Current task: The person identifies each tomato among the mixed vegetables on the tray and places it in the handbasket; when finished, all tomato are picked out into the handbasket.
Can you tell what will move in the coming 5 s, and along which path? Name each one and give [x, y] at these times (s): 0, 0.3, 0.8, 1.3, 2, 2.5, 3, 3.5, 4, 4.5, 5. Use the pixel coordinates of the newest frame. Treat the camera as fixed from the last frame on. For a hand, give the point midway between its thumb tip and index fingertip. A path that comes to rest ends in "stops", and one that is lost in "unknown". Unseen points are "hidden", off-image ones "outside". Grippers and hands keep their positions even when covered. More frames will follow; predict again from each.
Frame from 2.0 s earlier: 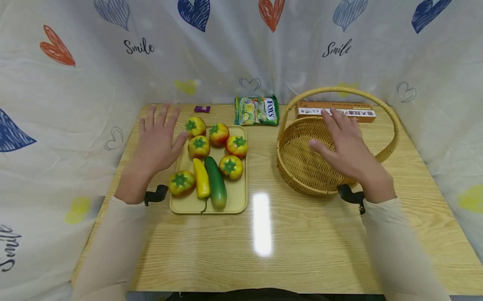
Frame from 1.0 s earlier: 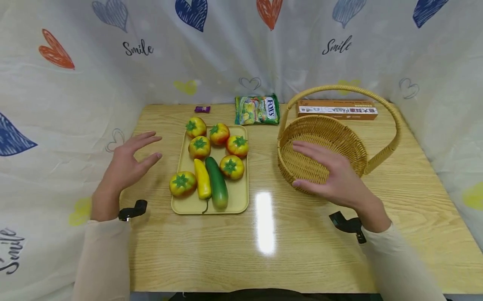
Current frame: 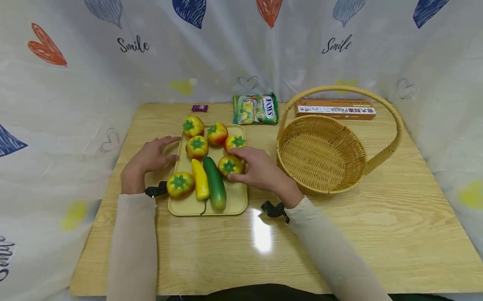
yellow-red tomato: [230, 166] [230, 167] [229, 163] [237, 158] [293, 148] [293, 153] [299, 166] [288, 161] stops
right hand: [226, 165] [224, 167] [225, 163] [238, 158] [295, 148] [293, 152] [292, 147] [262, 132] [237, 127] [234, 137] [230, 142]

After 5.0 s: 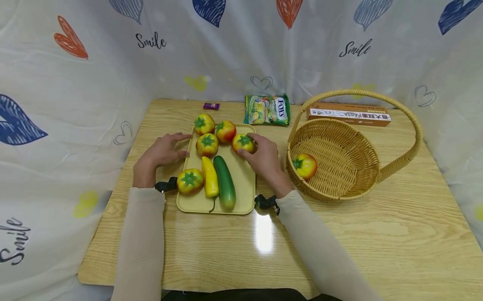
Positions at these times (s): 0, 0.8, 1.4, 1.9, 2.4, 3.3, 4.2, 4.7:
yellow-red tomato: [244, 145] [274, 152] [329, 174] [321, 176] [312, 173] stops
right hand: [242, 141] [277, 150] [331, 172] [321, 175] [311, 170] [270, 135] [224, 120] [230, 132]

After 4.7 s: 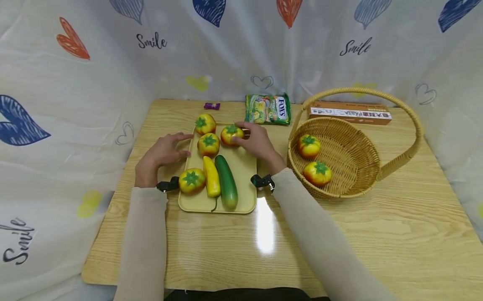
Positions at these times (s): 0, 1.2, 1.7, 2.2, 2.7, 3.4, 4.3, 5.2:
yellow-red tomato: [232, 135] [314, 162] [347, 179] [320, 175] [322, 174] hidden [318, 171] [318, 171]
right hand: [231, 131] [317, 160] [343, 177] [317, 173] [317, 165] [274, 154] [206, 138] [204, 142]

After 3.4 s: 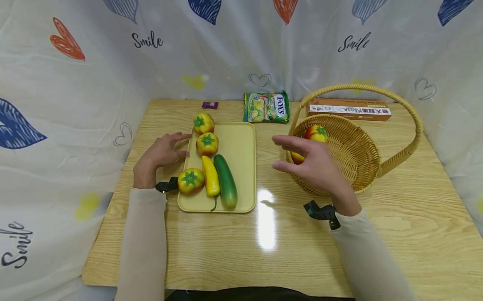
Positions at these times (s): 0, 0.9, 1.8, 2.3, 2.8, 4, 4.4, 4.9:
yellow-red tomato: [207, 144] [207, 144] [204, 144] [219, 148] [287, 160] [315, 168] stops
right hand: [272, 153] [203, 137] [202, 142] [218, 146] [290, 160] [314, 168] [315, 164] [278, 146]

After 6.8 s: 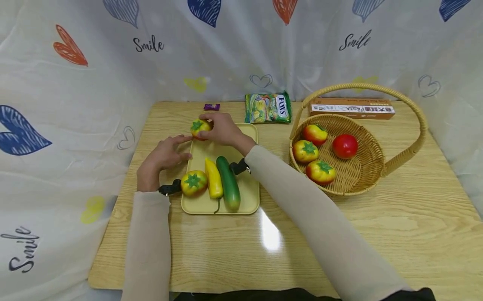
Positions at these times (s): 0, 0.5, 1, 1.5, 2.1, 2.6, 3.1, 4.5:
yellow-red tomato: [201, 129] [227, 148] [331, 165] [336, 175] [331, 178] stops
yellow-red tomato: [194, 182] [194, 182] [194, 182] [194, 182] [194, 182] [194, 182] [194, 182] [224, 171]
right hand: [196, 126] [225, 146] [332, 165] [335, 174] [333, 170] [288, 166] [215, 175] [221, 169]

